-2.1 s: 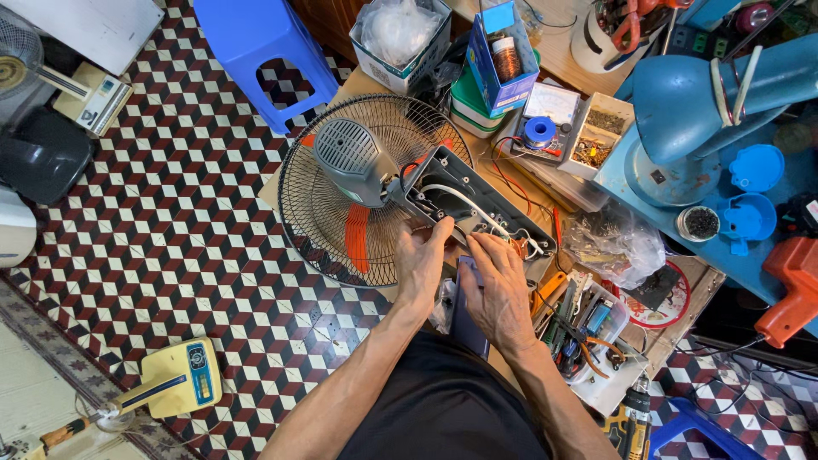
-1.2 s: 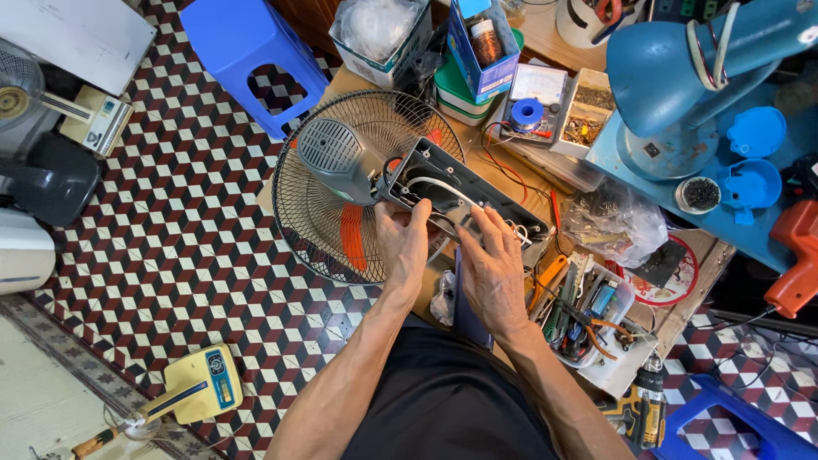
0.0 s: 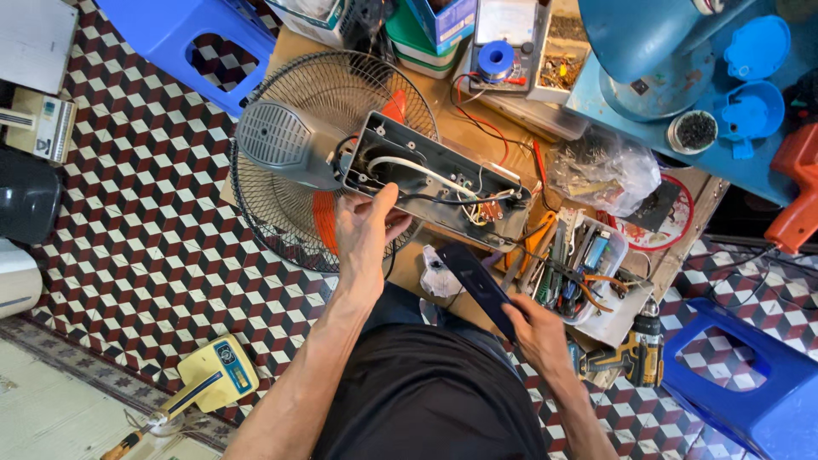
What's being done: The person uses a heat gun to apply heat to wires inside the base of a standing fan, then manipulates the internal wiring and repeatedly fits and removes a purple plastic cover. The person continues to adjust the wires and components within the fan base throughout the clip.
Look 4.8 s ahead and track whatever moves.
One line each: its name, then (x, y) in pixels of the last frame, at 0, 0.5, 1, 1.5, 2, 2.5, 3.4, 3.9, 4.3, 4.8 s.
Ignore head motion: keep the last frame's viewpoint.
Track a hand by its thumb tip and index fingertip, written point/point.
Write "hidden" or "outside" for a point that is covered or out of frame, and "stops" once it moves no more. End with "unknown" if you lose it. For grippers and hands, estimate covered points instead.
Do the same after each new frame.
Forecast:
purple plastic base cover: (481, 289) (498, 197) (464, 169) (469, 173) (477, 158) (492, 157) (612, 319) (584, 298) (569, 275) (555, 269)
grey electric fan with orange blades: (348, 171) (347, 160) (348, 157) (348, 157) (344, 157) (339, 155) (357, 167) stops
left hand: (390, 191)/(380, 190) (384, 196)/(386, 188) (386, 190)/(390, 182) (386, 191)/(383, 180) (369, 194)/(357, 170) (353, 185)/(338, 157) (355, 165)/(348, 142) (349, 164)/(342, 140) (353, 160)/(346, 139) (353, 154)/(354, 139)
right hand: (505, 307)/(504, 299) (543, 201)/(542, 183) (504, 161)/(505, 147) (505, 156)/(508, 143) (509, 145)/(511, 134) (526, 146)/(523, 138) (643, 328)/(634, 329) (617, 304)/(612, 301) (605, 282)/(601, 276) (590, 267)/(591, 260)

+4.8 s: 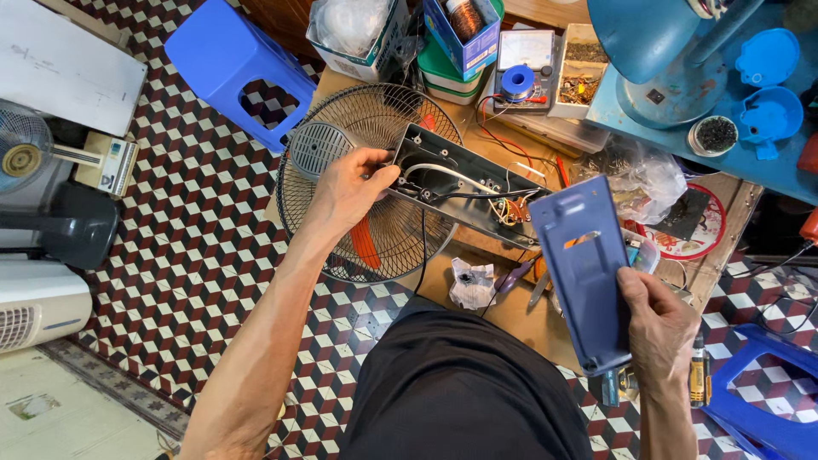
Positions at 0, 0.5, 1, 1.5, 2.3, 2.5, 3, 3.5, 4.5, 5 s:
purple plastic base cover: (587, 273) (579, 147) (510, 186) (519, 149) (543, 148) (541, 149) (574, 146) (598, 148) (566, 163) (566, 166)
left hand: (391, 169)/(390, 157) (375, 187)/(366, 167) (410, 208)/(413, 197) (390, 202)/(391, 182) (386, 210)/(387, 191) (385, 211)/(387, 191) (383, 211)/(386, 189) (384, 205)/(388, 183) (390, 216)/(396, 195) (391, 218)/(399, 199)
right hand: (623, 271)/(622, 267) (630, 143)/(628, 142) (555, 172)/(555, 169) (564, 132)/(563, 135) (601, 141)/(594, 146) (601, 144)/(593, 149) (634, 145)/(623, 146) (649, 146)/(639, 153) (628, 160)/(622, 163) (621, 158)/(618, 162)

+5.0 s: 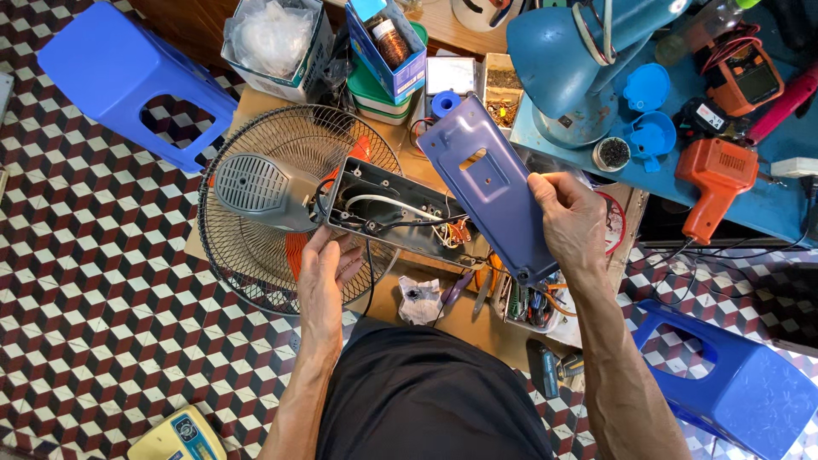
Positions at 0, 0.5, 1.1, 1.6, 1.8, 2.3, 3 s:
purple plastic base cover: (489, 187) (430, 219) (415, 209) (405, 213) (409, 221) (406, 226) (423, 242)
left hand: (329, 246)/(336, 224) (319, 228)/(324, 211) (349, 211)/(325, 194) (348, 213)/(327, 196) (347, 222)/(331, 205) (340, 231)/(325, 209) (323, 243)/(307, 223)
right hand: (535, 179)/(532, 181) (470, 195)/(471, 197) (441, 185)/(445, 184) (478, 183)/(480, 176) (517, 211)/(514, 202) (467, 210)/(463, 189) (525, 254)/(520, 249)

